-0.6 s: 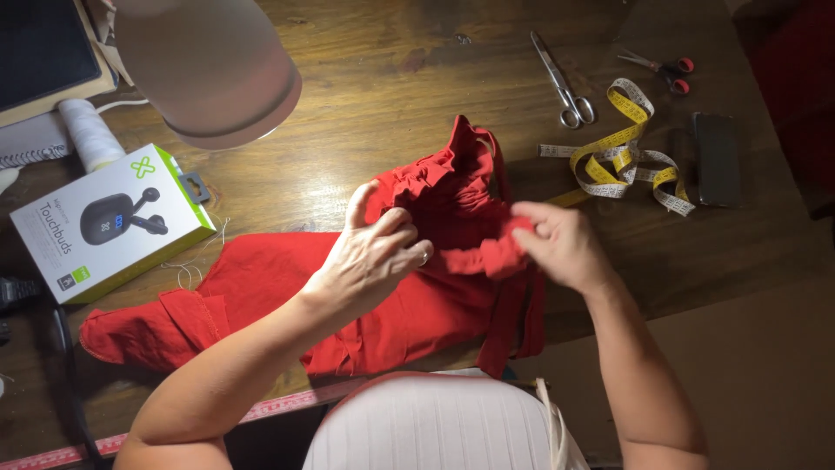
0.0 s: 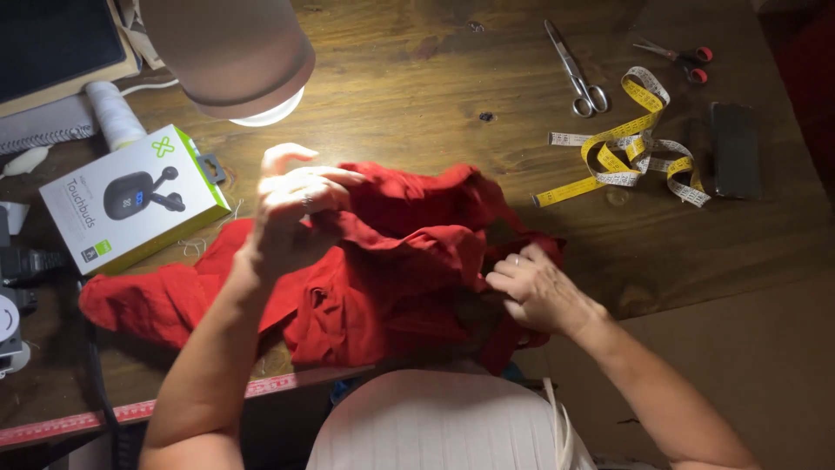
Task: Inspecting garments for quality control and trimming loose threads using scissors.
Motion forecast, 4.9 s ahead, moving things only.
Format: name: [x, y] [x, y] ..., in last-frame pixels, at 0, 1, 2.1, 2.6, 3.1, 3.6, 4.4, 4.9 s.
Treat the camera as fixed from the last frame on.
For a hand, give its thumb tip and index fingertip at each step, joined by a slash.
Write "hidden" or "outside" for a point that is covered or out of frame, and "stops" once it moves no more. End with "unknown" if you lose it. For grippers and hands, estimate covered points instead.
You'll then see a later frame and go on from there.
red garment with tie belt: [359, 290] [364, 291] [338, 261] [349, 271] [340, 275] [340, 265] [362, 286] [378, 281]
left hand: [356, 219]/[332, 226] [433, 197]/[434, 139] [467, 284]/[464, 242] [453, 286]/[450, 304] [458, 264]/[458, 266] [467, 252]/[465, 250] [465, 218]/[469, 165] [481, 209]/[487, 203]
right hand: [498, 296]/[505, 293] [471, 281]/[470, 236] [487, 276]/[475, 266] [549, 305]/[545, 292] [718, 253]/[731, 228] [494, 249]/[472, 245] [469, 261]/[466, 243] [481, 226]/[492, 229]

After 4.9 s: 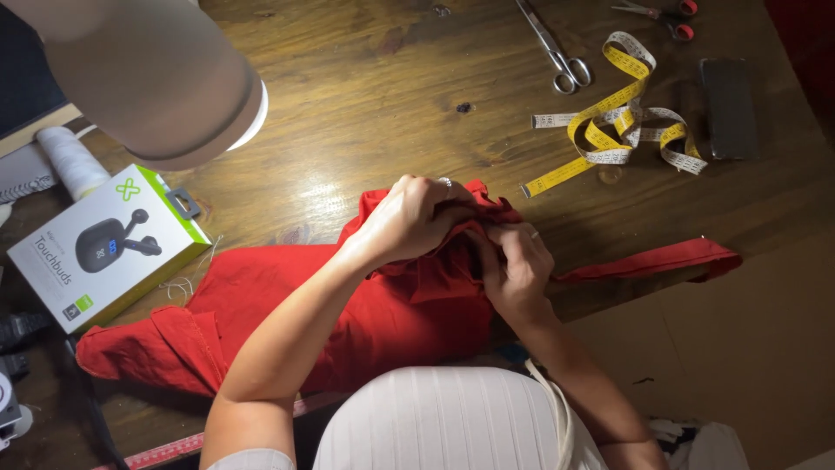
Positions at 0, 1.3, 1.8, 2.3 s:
red garment with tie belt: [372, 303] [336, 321] stops
left hand: [469, 215]/[475, 207] [360, 216]/[357, 196] [352, 224]/[379, 212] [353, 226]/[367, 225]
right hand: [471, 231]/[483, 233] [454, 268]/[464, 235] [734, 271]/[729, 255] outside

